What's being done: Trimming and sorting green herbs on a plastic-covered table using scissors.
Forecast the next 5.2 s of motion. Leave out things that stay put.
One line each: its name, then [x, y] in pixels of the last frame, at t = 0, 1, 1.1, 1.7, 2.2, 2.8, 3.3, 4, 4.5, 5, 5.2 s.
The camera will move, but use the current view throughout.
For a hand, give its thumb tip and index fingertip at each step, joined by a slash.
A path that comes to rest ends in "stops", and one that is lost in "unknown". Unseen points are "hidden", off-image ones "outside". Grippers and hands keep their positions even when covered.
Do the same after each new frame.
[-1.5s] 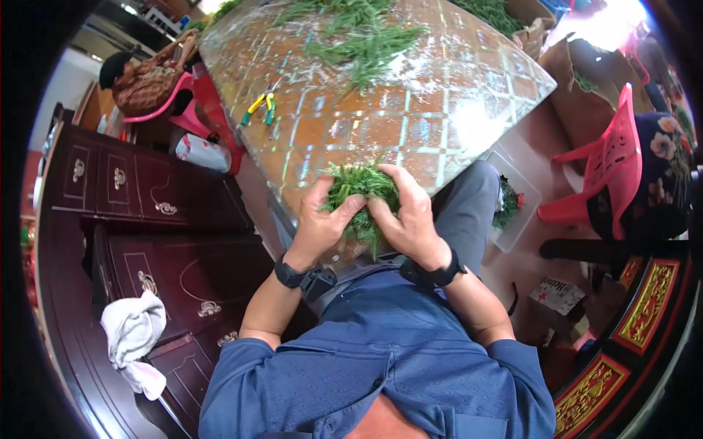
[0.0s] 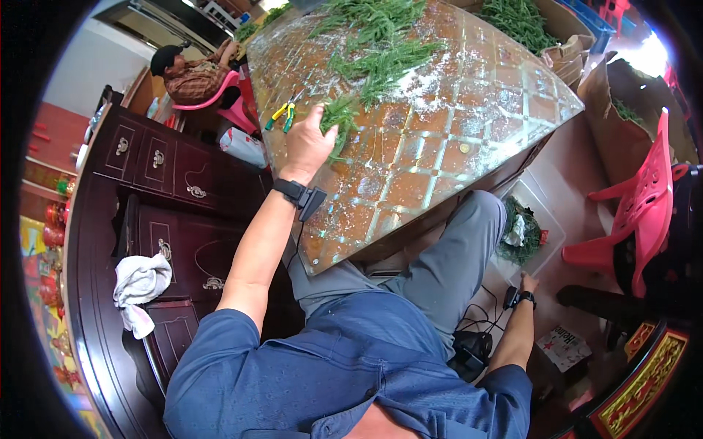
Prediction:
clear plastic bin with green scraps: [522, 228] [565, 282] [562, 280] [497, 262] [491, 268] [486, 267] [484, 264] [478, 270] [487, 270] [526, 262] [526, 244]
round bundle of green herbs: [335, 123] [367, 117] [365, 118] [361, 116] [469, 198] [468, 164] [319, 168] [426, 192] [431, 195] [446, 217] [397, 194]
left hand: [336, 128]/[326, 109] [365, 134]/[351, 109] [362, 134]/[349, 109] [364, 133]/[349, 110] [458, 205]/[466, 171] [468, 182]/[480, 159] [324, 186]/[310, 151] [414, 199]/[417, 165] [426, 219]/[443, 193] [435, 223]/[438, 185] [384, 192]/[386, 169]
right hand: [520, 271]/[531, 276] [554, 341]/[550, 344] [553, 339]/[549, 342] [514, 339]/[520, 332] [502, 337]/[505, 332] [503, 337]/[506, 332] [504, 335]/[506, 332] [503, 334]/[504, 332] [507, 334]/[509, 327] [536, 315]/[533, 316] [540, 284]/[537, 287]

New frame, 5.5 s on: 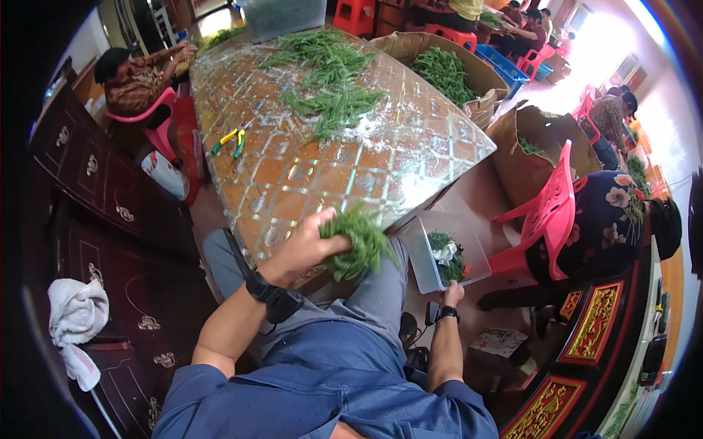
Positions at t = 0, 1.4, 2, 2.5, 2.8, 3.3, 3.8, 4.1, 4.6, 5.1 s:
loose pile of green sprigs: [336, 108] [336, 108] [336, 108] [336, 108] [336, 108] [336, 108] [336, 108] [336, 108] [340, 120] [327, 152]
left hand: [347, 240]/[348, 224] [281, 234]/[288, 231] [286, 232]/[294, 231] [288, 230]/[294, 227] [301, 239]/[306, 235] [376, 241]/[380, 244] [335, 177]/[337, 163] [349, 99]/[343, 87] [344, 95]/[339, 79] [317, 127]/[317, 116]
right hand: [452, 279]/[450, 284] [454, 212]/[458, 204] [437, 193]/[434, 187] [489, 165]/[482, 154] [421, 126]/[406, 115] [357, 134]/[352, 130] [374, 166]/[369, 163] [376, 171]/[373, 169] stops

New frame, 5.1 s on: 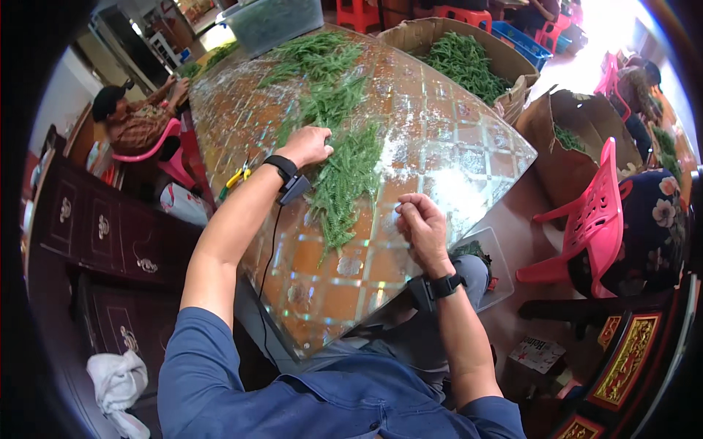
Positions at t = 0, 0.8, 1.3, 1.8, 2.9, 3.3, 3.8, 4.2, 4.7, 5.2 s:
loose pile of green sprigs: [346, 176] [319, 178] stops
green herb sprig: hidden hidden [365, 220] [398, 158] [288, 230] [288, 242] [330, 262] [350, 268] [339, 287] [337, 284]
left hand: [331, 148]/[329, 135] [337, 246]/[339, 222] [343, 246]/[342, 225] [327, 238]/[323, 218] [296, 239]/[307, 231] [288, 252]/[297, 245] [295, 253]/[305, 248] [335, 271]/[341, 268] [326, 273]/[332, 273] [328, 273]/[328, 270]
right hand: [407, 205]/[401, 201] [375, 204]/[383, 194] [396, 247]/[391, 241] [439, 206]/[431, 193] [387, 246]/[374, 235] [384, 232]/[372, 222] [373, 234]/[358, 240] [360, 244]/[353, 250] [341, 267]/[339, 269] [337, 267]/[336, 271]

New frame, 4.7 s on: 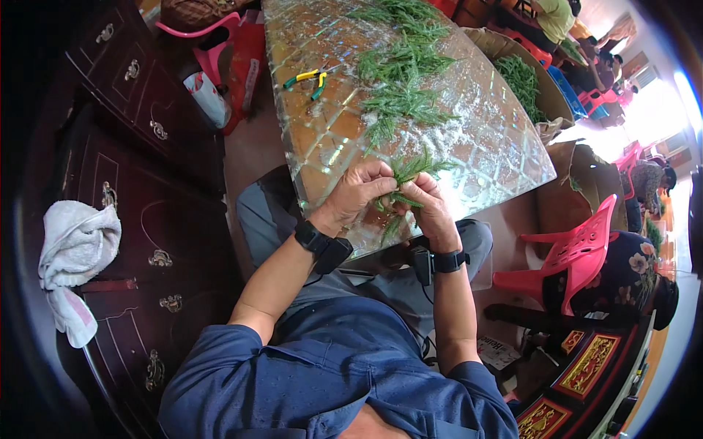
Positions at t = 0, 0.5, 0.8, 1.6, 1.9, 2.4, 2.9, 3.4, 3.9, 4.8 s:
green herb sprig: [397, 200] [394, 197] [393, 200] [390, 198] [385, 195] [383, 195] [388, 200] [384, 194] [382, 209] [390, 210]
left hand: [393, 182]/[395, 184] [390, 184]/[390, 181] [389, 187]/[388, 184] [386, 181]/[388, 184] [379, 176]/[382, 177] [386, 173]/[387, 175] [386, 186]/[385, 187] [379, 174]/[376, 178] [388, 185]/[387, 190] [390, 185]/[393, 187]
right hand: [406, 182]/[401, 184] [404, 180]/[398, 185] [404, 178]/[398, 192] [396, 178]/[396, 193] [393, 183]/[388, 187] [391, 189]/[389, 198] [397, 175]/[392, 197] [394, 192]/[395, 180] [399, 202]/[394, 195] [409, 197]/[407, 193]

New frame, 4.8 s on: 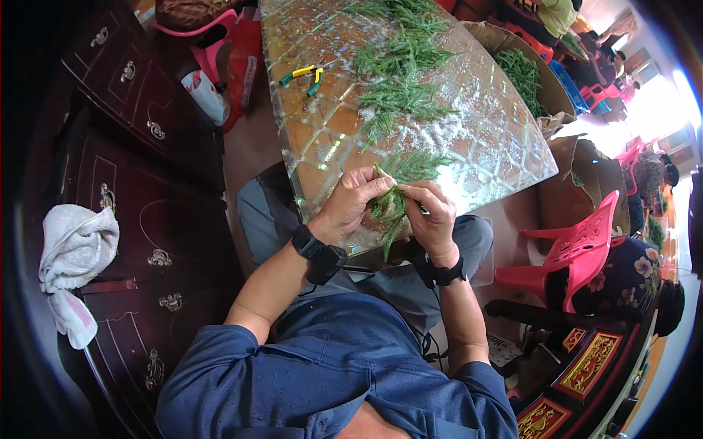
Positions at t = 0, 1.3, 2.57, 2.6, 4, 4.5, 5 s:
green herb sprig: [388, 207] [386, 207] [383, 213] [383, 213] [387, 219] [388, 237] [384, 211]
left hand: [388, 182]/[391, 184] [383, 184]/[385, 186] [385, 182]/[385, 189] [384, 183]/[385, 189] [387, 200]/[384, 203] [391, 205]/[386, 206] [377, 188]/[373, 192]
right hand: [407, 194]/[405, 189] [401, 194]/[404, 184] [397, 207]/[402, 193] [397, 207]/[402, 192] [401, 203]/[394, 200] [400, 206]/[389, 207] [393, 200]/[398, 191]

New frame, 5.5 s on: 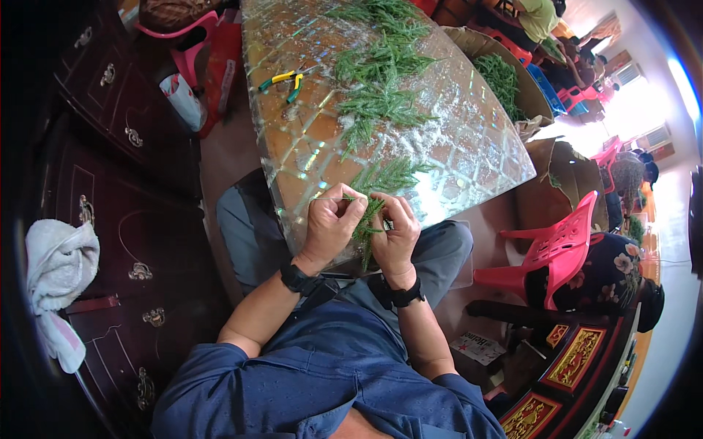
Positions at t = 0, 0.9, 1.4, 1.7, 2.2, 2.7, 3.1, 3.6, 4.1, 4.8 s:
green herb sprig: [368, 219] [364, 223] [368, 224] [370, 240] [373, 262] [364, 219] [365, 226] [379, 248] [451, 182] [454, 168]
left hand: [363, 202]/[362, 206] [362, 195]/[360, 198] [365, 202]/[362, 206] [371, 214]/[370, 216] [376, 240]/[368, 238] [358, 200]/[355, 203] [358, 198]/[354, 203] [379, 215]/[378, 218] [352, 196]/[347, 184] [340, 193]/[345, 181]
right hand: [376, 211]/[379, 196] [373, 208]/[377, 201] [385, 204]/[377, 199] [383, 214]/[370, 216] [382, 238]/[371, 243] [373, 212]/[379, 204] [369, 213]/[373, 207] [388, 238]/[377, 238] [465, 178]/[457, 173] [431, 180]/[422, 175]

